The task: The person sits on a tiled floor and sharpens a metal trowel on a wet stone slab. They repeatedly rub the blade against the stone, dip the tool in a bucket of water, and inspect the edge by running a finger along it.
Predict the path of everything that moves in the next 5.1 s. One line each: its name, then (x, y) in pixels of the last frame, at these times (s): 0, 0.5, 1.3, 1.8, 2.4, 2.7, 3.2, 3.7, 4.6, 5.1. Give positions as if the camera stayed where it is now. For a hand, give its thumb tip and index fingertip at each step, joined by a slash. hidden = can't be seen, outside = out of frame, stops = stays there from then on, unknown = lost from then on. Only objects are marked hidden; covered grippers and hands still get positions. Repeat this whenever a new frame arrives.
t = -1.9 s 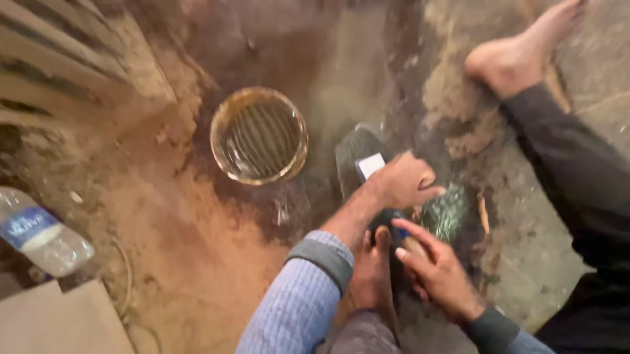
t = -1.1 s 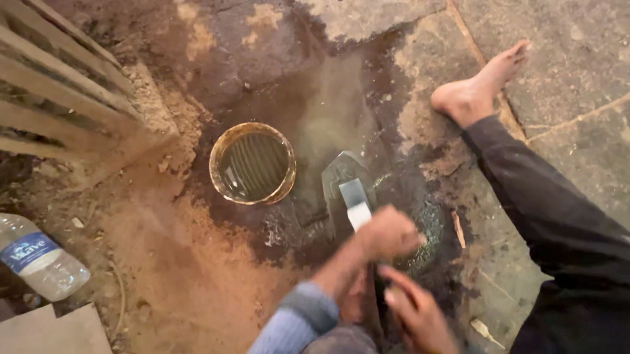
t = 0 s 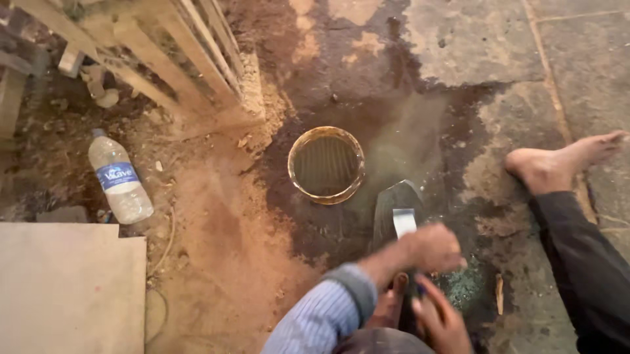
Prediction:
wide metal blade with blue-collared wooden handle: (414, 267) (410, 245) (401, 311) (396, 291) (394, 283) (394, 255) (401, 277) (399, 294) (397, 264) (398, 261)
left hand: (458, 271)/(439, 262) (458, 248)/(438, 240) (448, 313)/(423, 302) (441, 290)/(416, 279) (439, 280)/(415, 272) (436, 248)/(411, 236) (438, 269)/(415, 263) (449, 297)/(419, 286) (447, 273)/(421, 261) (449, 265)/(422, 249)
right hand: (418, 296)/(416, 274) (413, 286)/(412, 265) (607, 125)/(629, 136) (629, 111)/outside outside outside (412, 294)/(409, 258) (404, 332)/(402, 306) (399, 303)/(393, 281) (405, 295)/(398, 275)

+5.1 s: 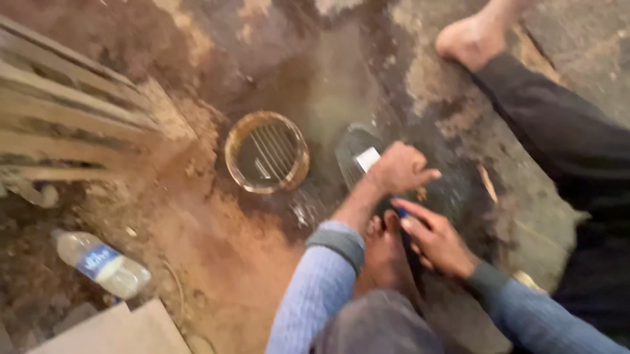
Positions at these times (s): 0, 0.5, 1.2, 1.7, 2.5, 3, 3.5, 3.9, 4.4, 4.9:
wide metal blade with blue-collared wooden handle: (392, 196) (389, 196) (395, 203) (408, 232) (413, 252) (405, 246) (403, 233) (382, 180) (416, 183) (431, 201)
small rectangular green whetstone: (368, 167) (368, 167) (363, 146) (376, 181) stops
left hand: (440, 174)/(410, 173) (430, 172)/(402, 173) (364, 134)/(351, 112) (376, 159)/(363, 141) (410, 243)/(402, 210) (401, 241)/(400, 218) (405, 223)/(391, 190) (389, 160)/(368, 136) (375, 162)/(373, 143) (415, 198)/(419, 163)
right hand: (409, 224)/(398, 209) (406, 228)/(394, 213) (408, 231)/(396, 211) (424, 262)/(412, 243) (417, 283)/(415, 243) (411, 276)/(410, 242) (413, 269)/(409, 237) (393, 207)/(386, 182) (441, 214)/(442, 194) (422, 225)/(439, 191)

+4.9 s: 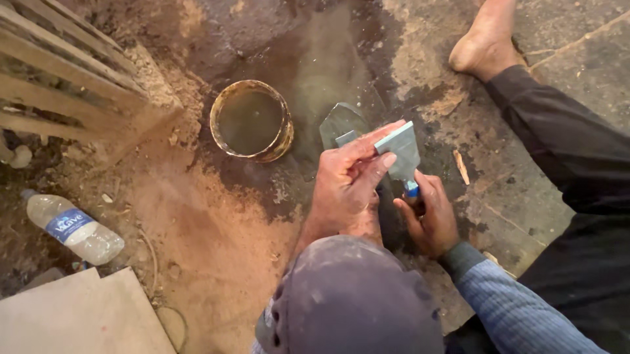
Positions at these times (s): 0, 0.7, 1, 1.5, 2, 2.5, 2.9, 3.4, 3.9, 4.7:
wide metal blade with blue-collared wooden handle: (407, 173) (407, 175) (409, 180) (418, 200) (403, 199) (389, 200) (377, 172) (379, 179) (378, 196) (369, 166)
left hand: (391, 160)/(396, 128) (381, 151)/(385, 120) (326, 141)/(323, 121) (399, 164)/(399, 146) (369, 140)/(372, 146) (397, 204)/(382, 166) (382, 174)/(372, 141) (386, 182)/(373, 149) (386, 195)/(373, 159) (386, 160)/(366, 130)
right hand: (398, 203)/(415, 168) (415, 201)/(422, 160) (413, 195)/(414, 159) (424, 204)/(414, 220) (417, 228)/(393, 198) (402, 229)/(398, 205) (395, 193)/(386, 178) (395, 203)/(389, 184) (387, 218)/(383, 200) (379, 186)/(373, 171)

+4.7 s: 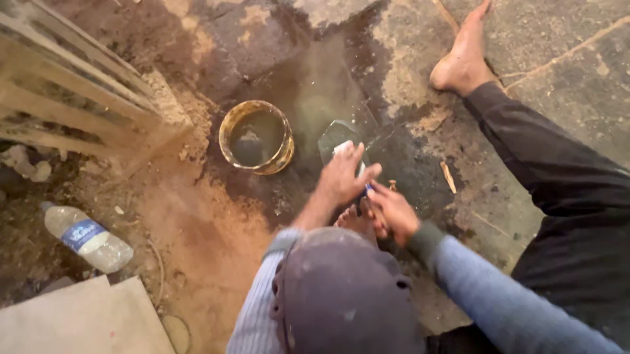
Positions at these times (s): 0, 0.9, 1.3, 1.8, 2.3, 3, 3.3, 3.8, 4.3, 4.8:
wide metal blade with blue-collared wooden handle: (363, 178) (376, 196) (385, 224) (371, 208) (356, 192) (384, 220) (369, 182) (371, 184) (377, 199) (377, 215)
left hand: (378, 172)/(359, 145) (379, 188)/(367, 163) (393, 223)/(376, 185) (382, 204)/(365, 174) (371, 183)/(350, 154) (395, 211)/(375, 177) (387, 166)/(366, 138) (387, 171)/(369, 143) (389, 193)/(370, 160) (390, 212)/(371, 176)
right hand: (372, 196)/(367, 183) (389, 218)/(385, 202) (395, 239)/(391, 226) (381, 229)/(379, 212) (363, 209)/(361, 195) (389, 235)/(386, 220) (378, 194)/(373, 183) (384, 201)/(381, 190) (388, 218)/(384, 206) (386, 234)/(383, 219)

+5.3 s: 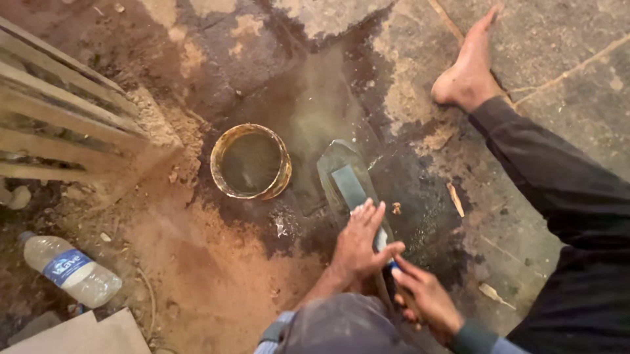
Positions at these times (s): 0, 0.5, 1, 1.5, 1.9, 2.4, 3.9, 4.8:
wide metal blade with blue-collared wooden handle: (384, 250) (388, 255) (378, 197) (381, 203) (399, 194) (401, 203) (370, 211) (396, 265)
left hand: (399, 246)/(379, 205) (399, 249)/(379, 205) (347, 177)/(332, 156) (352, 205)/(334, 180) (375, 198)/(332, 165) (338, 176)/(331, 160) (401, 191)/(397, 189) (428, 241)/(429, 233)
right hand: (393, 267)/(392, 252) (396, 270)/(394, 257) (391, 219)/(386, 192) (402, 228)/(395, 198) (408, 220)/(402, 192) (416, 227)/(404, 205) (384, 237)/(383, 224) (407, 282)/(406, 273)

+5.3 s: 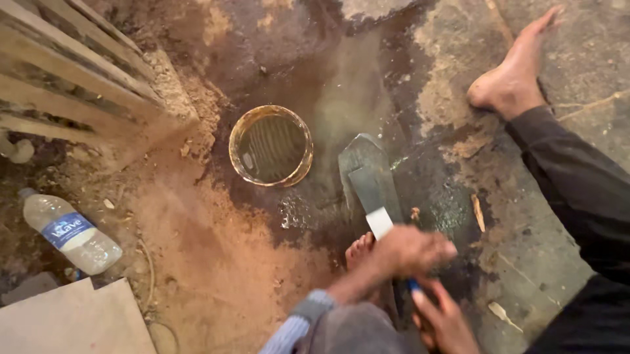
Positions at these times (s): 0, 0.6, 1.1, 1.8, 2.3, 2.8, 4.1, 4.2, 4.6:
wide metal blade with blue-collared wooden handle: (404, 265) (406, 272) (405, 269) (409, 230) (414, 241) (421, 256) (397, 199) (398, 205) (396, 209)
left hand: (443, 258)/(439, 242) (450, 263)/(444, 250) (453, 253)/(435, 248) (449, 213)/(436, 211) (451, 223)/(439, 224) (456, 234)/(445, 232) (432, 179)/(420, 176) (437, 190)/(425, 187) (430, 191)/(417, 189)
right hand: (414, 286)/(411, 277) (413, 294)/(411, 285) (414, 288)/(411, 279) (434, 253)/(427, 248) (440, 264)/(434, 257) (440, 275)/(436, 270) (420, 216)/(414, 213) (418, 230)/(410, 223) (418, 232)/(410, 227)

